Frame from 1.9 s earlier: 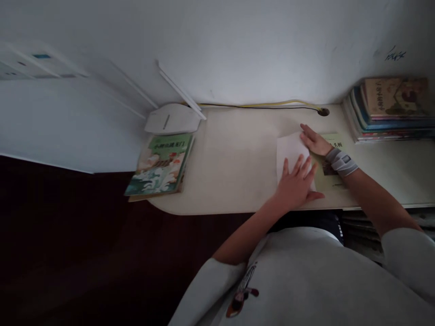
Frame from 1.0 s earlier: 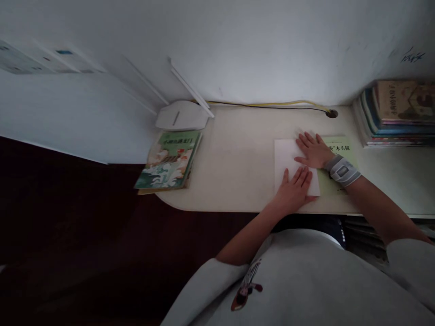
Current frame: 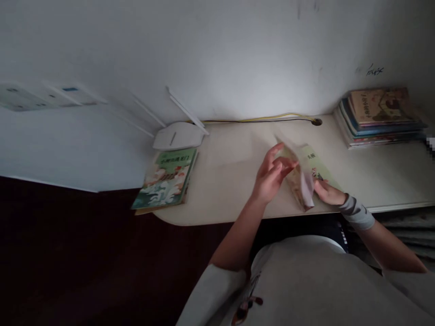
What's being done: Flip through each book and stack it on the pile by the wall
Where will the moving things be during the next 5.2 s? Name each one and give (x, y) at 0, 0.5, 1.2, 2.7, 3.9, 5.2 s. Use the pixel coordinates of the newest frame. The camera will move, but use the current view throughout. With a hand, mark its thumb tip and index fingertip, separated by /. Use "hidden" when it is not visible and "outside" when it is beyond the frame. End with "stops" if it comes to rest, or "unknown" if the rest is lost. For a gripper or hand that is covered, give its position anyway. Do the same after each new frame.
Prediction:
yellow picture book: (304, 176) (312, 174) (318, 182) (298, 169) stops
left hand: (278, 160)/(279, 142) (327, 170)/(322, 149) (297, 161)/(294, 164) (297, 175)/(295, 160) (275, 153)/(276, 148) (302, 168)/(299, 154)
right hand: (311, 183)/(295, 171) (332, 181)/(330, 156) (348, 179)/(353, 166) (299, 177)/(297, 162) (320, 150)/(320, 145) (293, 171)/(296, 154)

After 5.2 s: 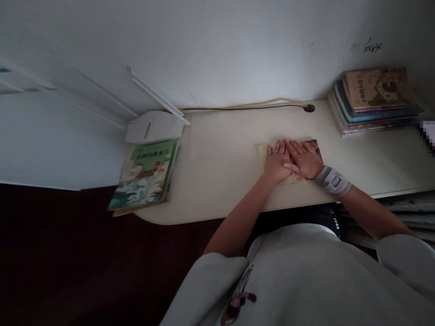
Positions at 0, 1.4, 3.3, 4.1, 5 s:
yellow picture book: (290, 161) (295, 151) (374, 92) (385, 78) (371, 89)
left hand: (293, 160)/(290, 144) (288, 137)/(284, 140) unknown
right hand: (284, 163)/(287, 145) (310, 134)/(307, 131) (378, 80)/(378, 86) unknown

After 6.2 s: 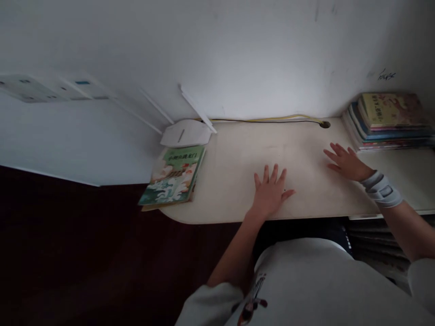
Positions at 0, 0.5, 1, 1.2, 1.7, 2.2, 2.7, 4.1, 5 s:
green picture book: (175, 175) (175, 175) (174, 175) (179, 178) (251, 153) (300, 164) (300, 162) (294, 163) (291, 167)
left hand: (293, 190)/(286, 171) (301, 189)/(296, 171) (201, 174)/(198, 171) (200, 180)/(204, 179) (230, 156)/(233, 166) (299, 148)/(299, 160) (305, 149)/(305, 155) (314, 189)/(325, 187) (320, 193)/(326, 188)
right hand: (323, 167)/(319, 154) (312, 194)/(310, 169) (327, 192)/(324, 170) (326, 191)/(324, 170) (315, 188)/(312, 164) (308, 177)/(303, 155) (316, 169)/(304, 154) (334, 181)/(334, 168) (335, 183)/(333, 171)

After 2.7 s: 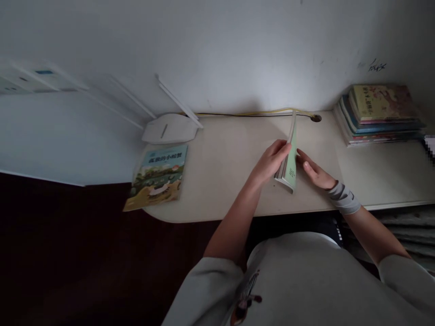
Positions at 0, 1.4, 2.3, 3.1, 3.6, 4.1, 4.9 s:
green picture book: (288, 158) (285, 158) (282, 162) (281, 166) (286, 170) stops
left hand: (292, 144)/(292, 150) (304, 185)/(314, 182) (309, 188)/(316, 184) (313, 190)/(318, 185) (314, 196)/(322, 191) (312, 204)/(322, 198) (274, 155)/(277, 147)
right hand: (304, 164)/(294, 149) (324, 176)/(324, 163) (325, 178)/(324, 166) (334, 180)/(330, 161) (324, 177)/(326, 164) (321, 178)/(325, 165) (315, 176)/(318, 162)

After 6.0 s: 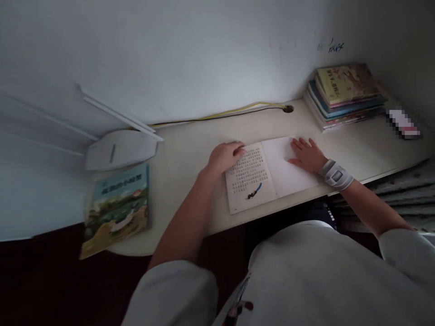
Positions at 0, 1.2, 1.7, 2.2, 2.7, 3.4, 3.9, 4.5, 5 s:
green picture book: (268, 172) (277, 165) (285, 161) (286, 159) (274, 167) (273, 165) (270, 162) (276, 160) (307, 144)
clear plastic book cover: (253, 173) (253, 173) (253, 173) (261, 168) (254, 173) (239, 173) (234, 172) (233, 174) (251, 165)
left hand: (244, 151)/(246, 147) (239, 147)/(241, 141) (238, 148)/(240, 142) (286, 180)/(280, 162) (236, 161)/(239, 153) (263, 147)/(254, 140) (245, 181)/(244, 169) (243, 181)/(243, 168) (252, 183)/(263, 171)
right hand: (286, 160)/(288, 144) (264, 186)/(256, 163) (274, 178)/(267, 157) (321, 158)/(323, 148) (293, 154)/(279, 147) (262, 154)/(261, 140) (253, 182)/(250, 176) (262, 156)/(262, 160) (324, 145)/(316, 144)

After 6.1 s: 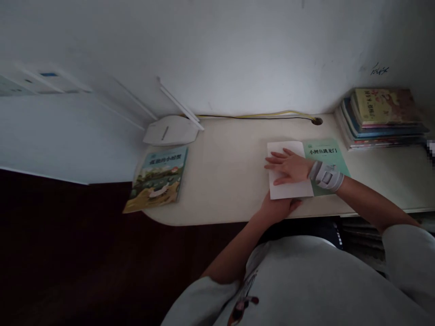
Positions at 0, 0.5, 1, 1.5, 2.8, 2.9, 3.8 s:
green picture book: (308, 168) (311, 168) (318, 166) (314, 167) (315, 169) stops
left hand: (298, 202)/(297, 183) (286, 194)/(283, 178) (287, 190)/(279, 174) (290, 195)/(279, 174) (291, 192)/(280, 172) stops
right hand: (274, 183)/(266, 167) (285, 178)/(282, 168) (299, 172)/(297, 159) (290, 175)/(287, 162) (292, 154)/(294, 148) stops

